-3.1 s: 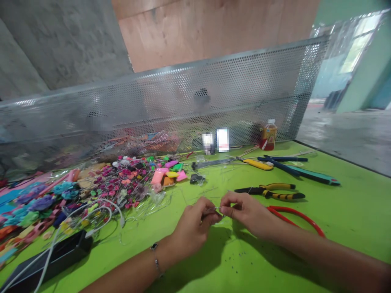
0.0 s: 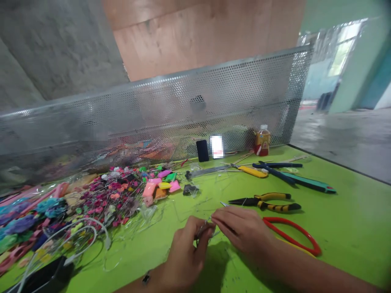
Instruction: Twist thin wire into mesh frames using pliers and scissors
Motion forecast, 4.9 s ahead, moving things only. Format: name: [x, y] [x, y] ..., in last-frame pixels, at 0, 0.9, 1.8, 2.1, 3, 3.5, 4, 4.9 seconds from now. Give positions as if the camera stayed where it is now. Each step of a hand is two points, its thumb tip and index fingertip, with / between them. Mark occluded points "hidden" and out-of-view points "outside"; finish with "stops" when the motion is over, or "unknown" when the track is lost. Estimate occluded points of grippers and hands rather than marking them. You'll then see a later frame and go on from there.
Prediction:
oval wire mesh frame: [206, 229] [223, 227] [224, 227] [223, 227] [223, 228] [223, 229] [224, 229] [220, 227]
left hand: [212, 229]/[210, 233] [200, 153]/[197, 151] [203, 155]/[201, 154] unknown
right hand: [215, 220]/[209, 223] [226, 209]/[221, 211] [231, 210]/[225, 215] [231, 210]/[225, 215] [230, 211]/[225, 217] [230, 211]/[225, 218] [230, 212]/[225, 218] [226, 209]/[220, 213]

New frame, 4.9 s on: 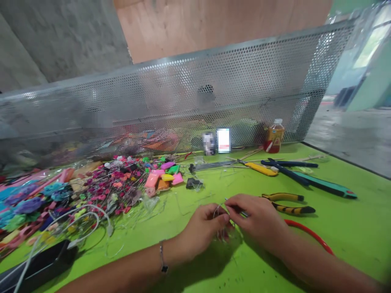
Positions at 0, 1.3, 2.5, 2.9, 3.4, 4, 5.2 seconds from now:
oval wire mesh frame: [224, 223] [219, 216] [221, 218] [219, 224] [214, 224] [215, 230] [214, 232]
yellow and black needle-nose pliers: [278, 203] [278, 203] [278, 203] [285, 196] [272, 185] [265, 195] [263, 192]
left hand: [235, 218]/[230, 223] [225, 219]/[222, 228] [229, 209]/[226, 212] [226, 210]/[227, 210] [222, 217]/[227, 212] [222, 222]/[227, 216] [219, 219]/[224, 209]
right hand: [230, 206]/[224, 209] [226, 207]/[223, 211] [293, 211]/[277, 194] [299, 194]/[295, 196] [286, 178]/[264, 170] [268, 176]/[261, 181] [267, 179]/[261, 179]

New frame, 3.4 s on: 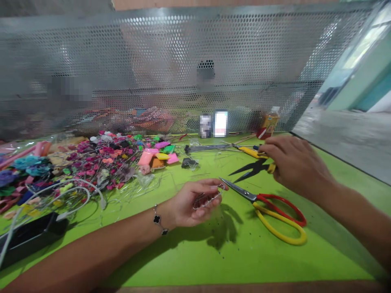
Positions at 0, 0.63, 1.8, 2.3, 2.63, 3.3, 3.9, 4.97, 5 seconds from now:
oval wire mesh frame: [211, 197] [212, 202] [212, 203] [209, 209] [209, 210] [219, 214] [232, 193] [205, 174] [205, 174]
yellow and black needle-nose pliers: [264, 165] [258, 172] [258, 170] [256, 175] [256, 176] [262, 174] [244, 175] [249, 173] [249, 173]
left hand: [219, 191]/[223, 187] [219, 195]/[223, 190] [218, 192]/[221, 183] [220, 200]/[223, 194] [222, 202]/[223, 197] [224, 197]/[223, 191] [230, 184]/[212, 182] [222, 177]/[217, 172] [221, 177]/[217, 172]
right hand: [277, 160]/[258, 152] [263, 156]/[256, 160] [261, 159]/[256, 159] [262, 166]/[251, 163] [261, 168]/[248, 166] [264, 161]/[259, 167] [250, 176]/[243, 176] [256, 184]/[242, 177] [256, 185]/[242, 178]

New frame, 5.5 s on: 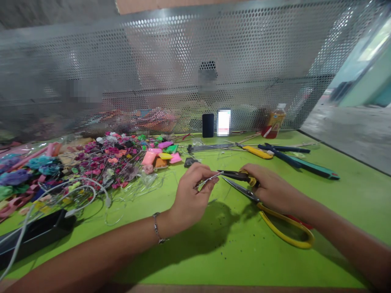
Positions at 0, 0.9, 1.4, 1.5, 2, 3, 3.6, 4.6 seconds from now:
oval wire mesh frame: [208, 180] [207, 173] [209, 179] [213, 183] [222, 197] [224, 201] [224, 200] [244, 248]
left hand: [217, 178]/[218, 181] [223, 179]/[218, 178] [223, 180]/[216, 183] [227, 185]/[220, 188] [239, 199]/[230, 202] [239, 204]/[229, 206] [232, 204]/[231, 209] [240, 245]/[244, 231]
right hand: [256, 187]/[244, 182] [252, 188]/[242, 185] [254, 185]/[252, 182] [245, 183]/[238, 173] [242, 194]/[227, 194] [241, 201]/[231, 203] [232, 204]/[232, 193] [251, 230]/[255, 235]

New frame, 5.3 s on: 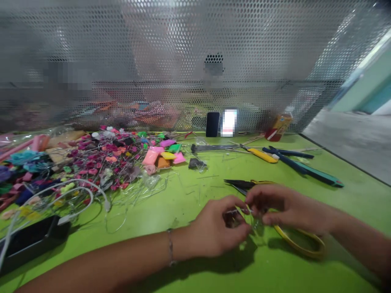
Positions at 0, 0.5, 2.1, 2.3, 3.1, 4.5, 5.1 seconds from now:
oval wire mesh frame: [246, 218] hidden [230, 251] stops
yellow and black needle-nose pliers: [252, 186] [252, 186] [258, 186] [256, 189] [241, 204] stops
long thin wire strand: hidden hidden [210, 242] [202, 241] [198, 239] stops
left hand: [251, 231]/[247, 218] [250, 261]/[234, 239] [207, 185]/[210, 185] [208, 185]/[208, 186] [213, 186]/[206, 192] stops
right hand: [257, 222]/[244, 208] [212, 150]/[212, 145] [269, 196]/[256, 183] unknown

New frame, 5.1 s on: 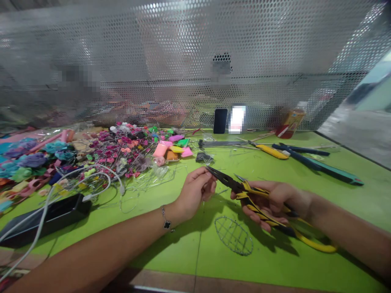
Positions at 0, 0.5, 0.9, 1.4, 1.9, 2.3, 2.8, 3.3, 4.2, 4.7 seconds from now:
oval wire mesh frame: [234, 236] [234, 236] [234, 236] [234, 236] [234, 236] [234, 236] [234, 236] [234, 236] [228, 191] [225, 185]
yellow and black needle-nose pliers: [246, 191] [244, 190] [247, 187] [247, 185] [255, 173] [261, 166] [266, 171] stops
long thin wire strand: [202, 221] [201, 221] [193, 224] [188, 222] [188, 221] [194, 222] [206, 219] [233, 204] [247, 181] [240, 192]
left hand: [216, 173]/[212, 181] [215, 171]/[213, 179] [218, 175]/[217, 181] [219, 175]/[217, 183] [216, 175]/[215, 180] [220, 174]/[218, 181] [215, 167]/[217, 171] [229, 178]/[229, 171] [230, 179]/[227, 178] [229, 188]/[229, 173]
right hand: [278, 214]/[232, 197] [269, 213]/[225, 186] [263, 206]/[230, 177] [259, 192]/[231, 175] unknown

